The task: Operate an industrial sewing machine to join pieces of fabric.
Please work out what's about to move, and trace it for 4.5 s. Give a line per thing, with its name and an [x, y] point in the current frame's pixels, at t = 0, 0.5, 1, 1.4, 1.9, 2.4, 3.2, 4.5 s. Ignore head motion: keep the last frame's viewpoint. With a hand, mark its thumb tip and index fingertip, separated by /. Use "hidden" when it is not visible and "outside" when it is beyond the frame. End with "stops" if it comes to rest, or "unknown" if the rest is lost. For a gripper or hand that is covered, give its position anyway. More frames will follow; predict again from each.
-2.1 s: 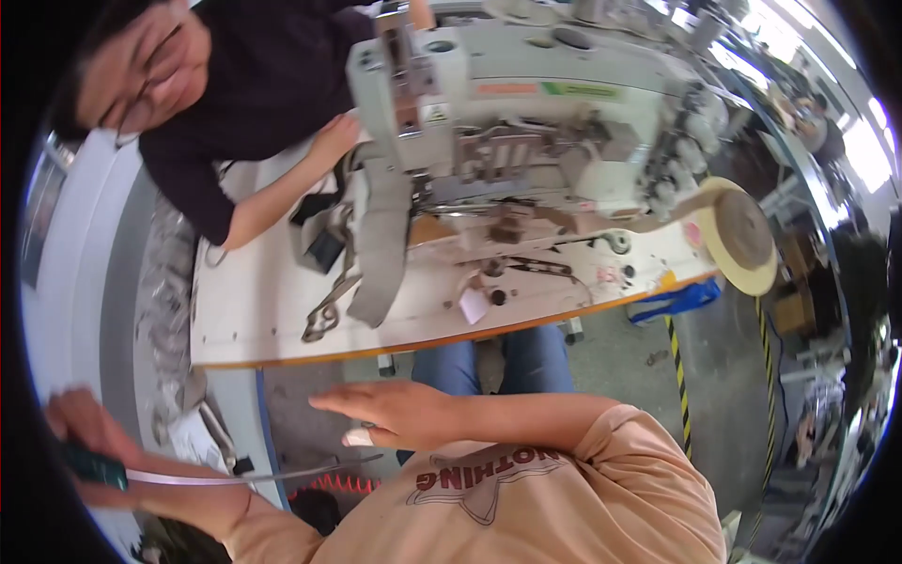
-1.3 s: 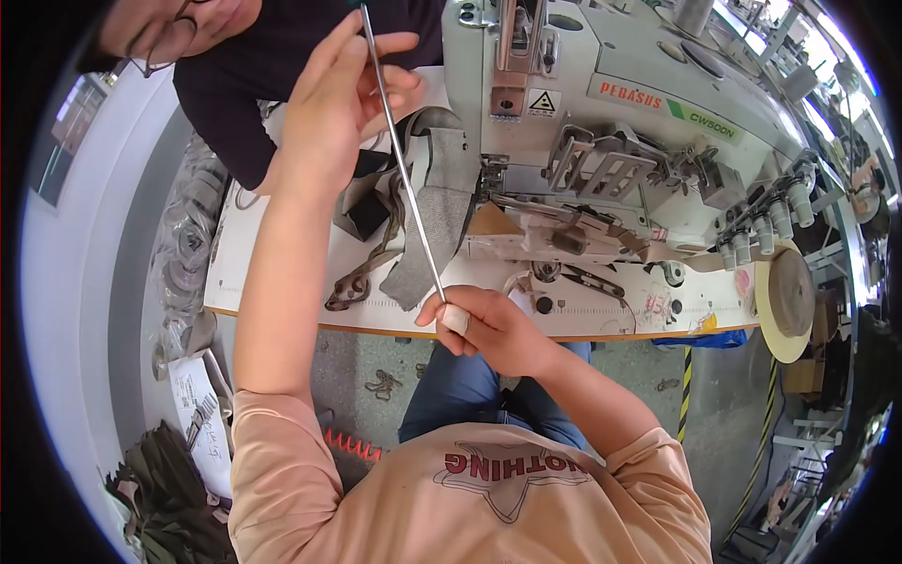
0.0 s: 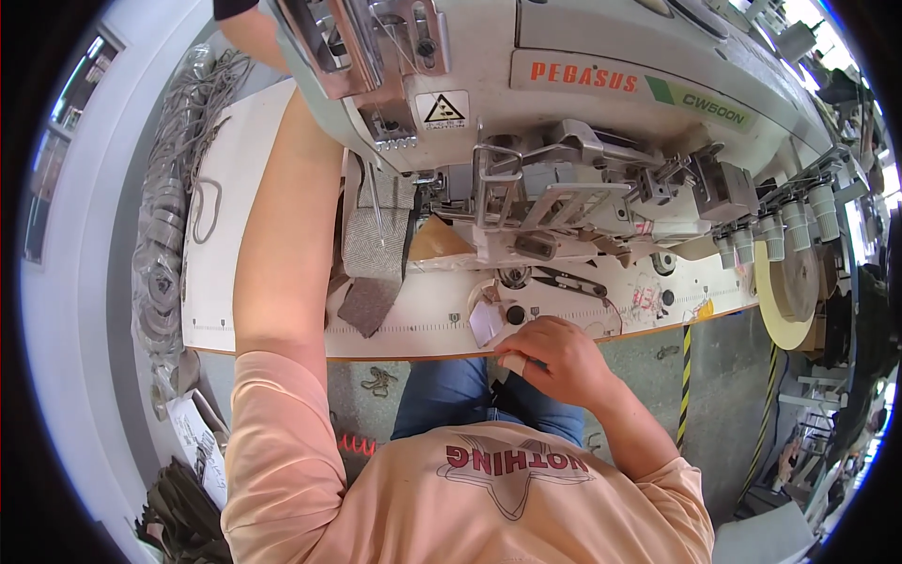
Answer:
long green-handled screwdriver: [372, 183] [353, 180] [342, 180] [329, 175] [244, 256] [214, 259] [212, 246] [222, 257]
left hand: [304, 30]/[330, 8] [293, 18]/[314, 0] [291, 9]/outside [287, 46]/[299, 37] [239, 191]/[251, 169] [214, 264]/[213, 243] [217, 258]/[214, 247] [221, 261]/[217, 246]
right hand: [512, 361]/[505, 350] [544, 331]/[528, 326] [534, 328]/[528, 325] [540, 332]/[529, 324] [537, 323]/[529, 319] [537, 324]/[529, 315] [529, 317]/[527, 306] [527, 314]/[535, 311]

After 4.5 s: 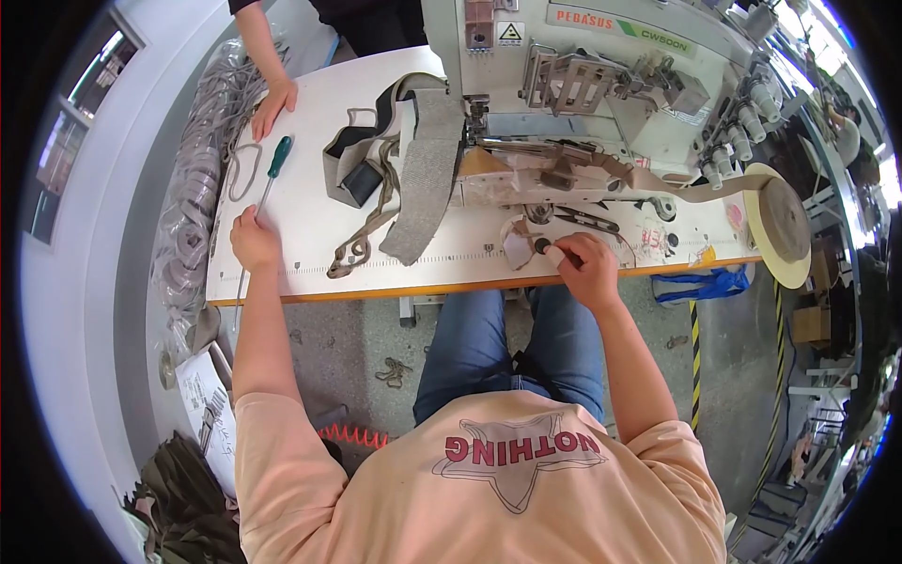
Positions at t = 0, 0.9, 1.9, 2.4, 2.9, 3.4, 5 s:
long green-handled screwdriver: [257, 219] [251, 217] [253, 215] [255, 216] [256, 215] [256, 226] [258, 246]
left hand: [255, 221]/[252, 208] [249, 226]/[244, 208] [250, 221]/[248, 215] [248, 229]/[247, 226] [251, 225]/[248, 220] [256, 227]/[255, 226] [265, 224]/[264, 220]
right hand: [551, 251]/[558, 250] [559, 257]/[555, 249] [550, 252]/[548, 246] [546, 254]/[543, 246] [547, 255]/[545, 246] [556, 253]/[559, 246] [572, 232]/[578, 232]

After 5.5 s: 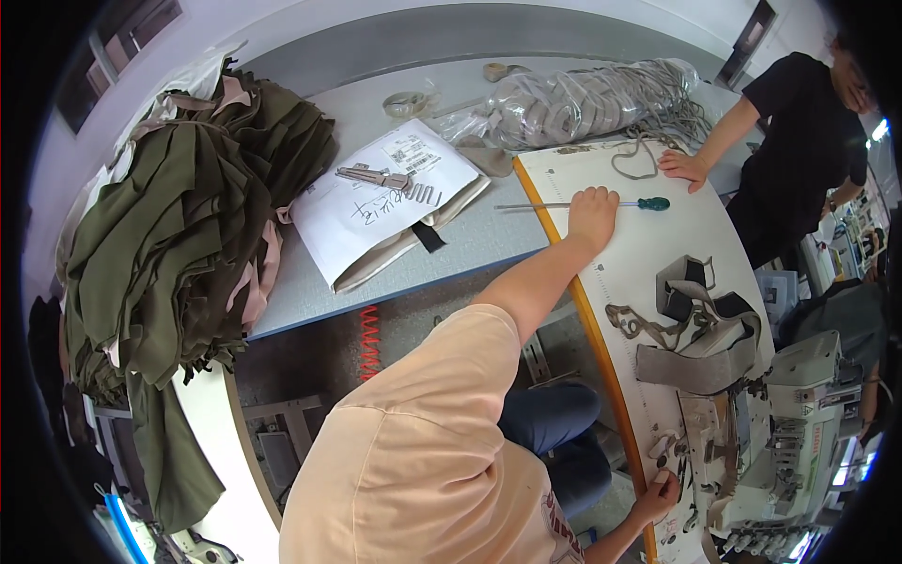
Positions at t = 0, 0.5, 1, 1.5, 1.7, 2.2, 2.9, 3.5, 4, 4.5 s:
left hand: [608, 209]/[610, 208] [604, 208]/[607, 205] [603, 207]/[604, 205] [592, 202]/[597, 197] [591, 203]/[598, 195] [589, 203]/[598, 193] [586, 201]/[593, 198] [584, 196]/[590, 192] stops
right hand: [665, 470]/[664, 475] [664, 470]/[664, 471] [661, 470]/[661, 471] [651, 470]/[655, 471] [648, 472]/[652, 471] [648, 470]/[651, 469] [649, 466]/[654, 468] [646, 472]/[651, 468] [647, 475]/[654, 466] unknown

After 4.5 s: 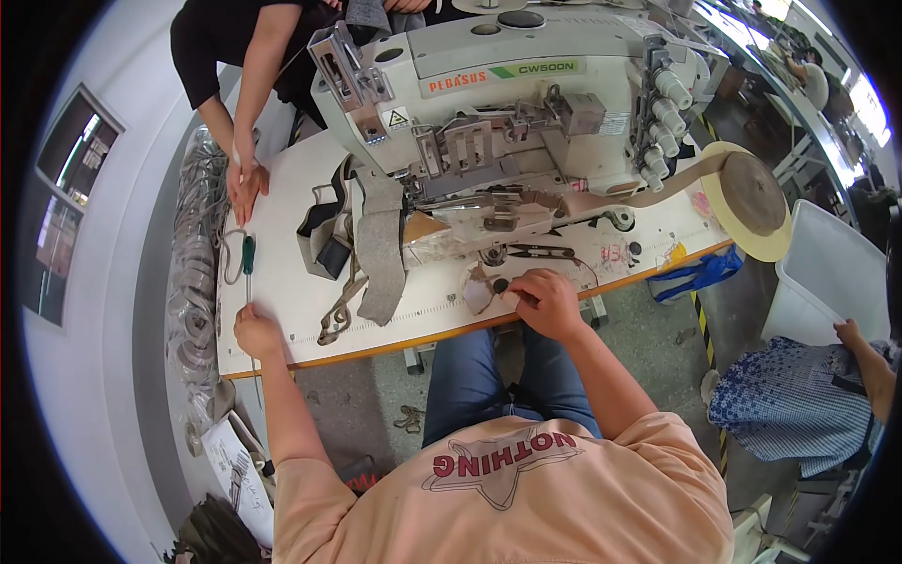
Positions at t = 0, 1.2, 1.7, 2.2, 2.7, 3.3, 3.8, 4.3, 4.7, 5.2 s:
long green-handled screwdriver: [249, 310] [256, 322] [257, 322] [257, 322] [256, 321] [257, 325] [249, 338] [242, 319] stops
left hand: [253, 314]/[251, 306] [260, 312]/[261, 307] [259, 311]/[260, 306] [260, 312]/[260, 306] [260, 313]/[261, 307] [258, 317]/[257, 310] [245, 327]/[244, 319] [247, 316]/[242, 311] [245, 316]/[237, 305] [240, 315]/[232, 310]

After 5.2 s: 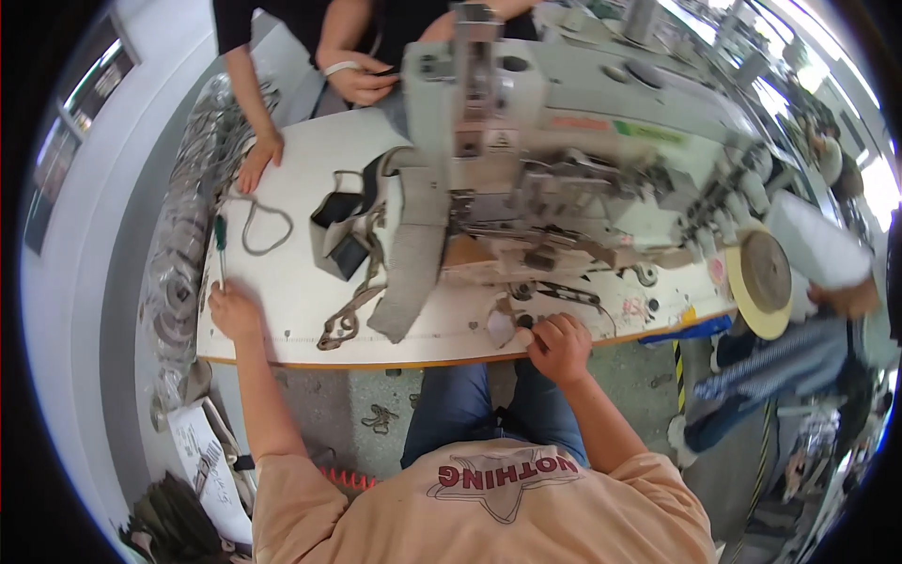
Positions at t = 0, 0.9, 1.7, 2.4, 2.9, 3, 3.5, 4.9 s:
brown binding tape: [668, 259] [673, 260] [648, 260] [665, 249] [648, 297] [649, 302] [649, 294] [652, 261]
right hand: [531, 332]/[539, 333] [668, 288]/[674, 266] [646, 271]/[647, 250] [669, 261]/[670, 244] [654, 300]/[648, 301] [655, 305]/[648, 304] [657, 282]/[655, 279] [647, 264]/[648, 254]

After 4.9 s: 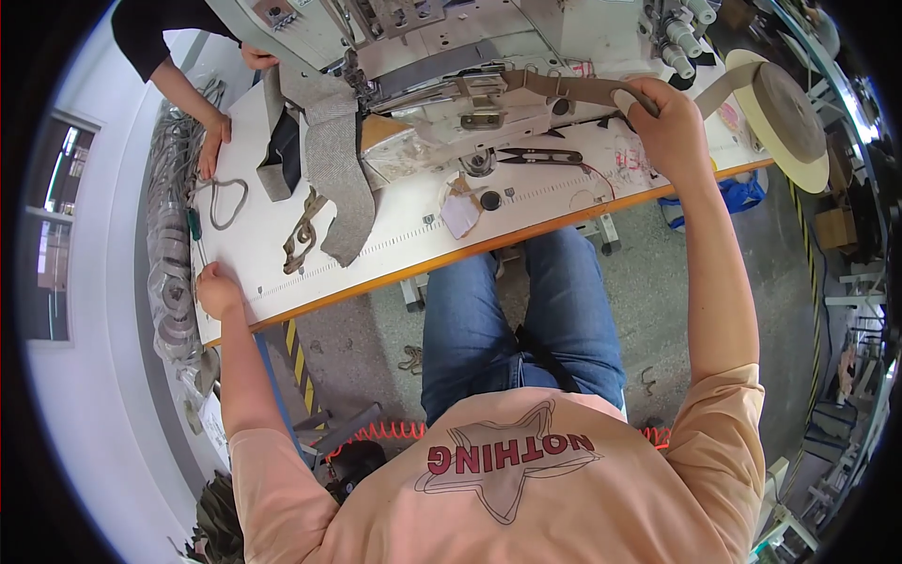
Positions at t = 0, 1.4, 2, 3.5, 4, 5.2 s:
brown binding tape: [634, 97] [638, 115] [619, 152] [625, 123] [624, 132] [624, 132]
right hand: [627, 101]/[626, 91] [634, 114]/[638, 110] [623, 162]/[617, 147] [637, 139]/[635, 114] [568, 178]/[568, 158] [543, 189]/[543, 175]

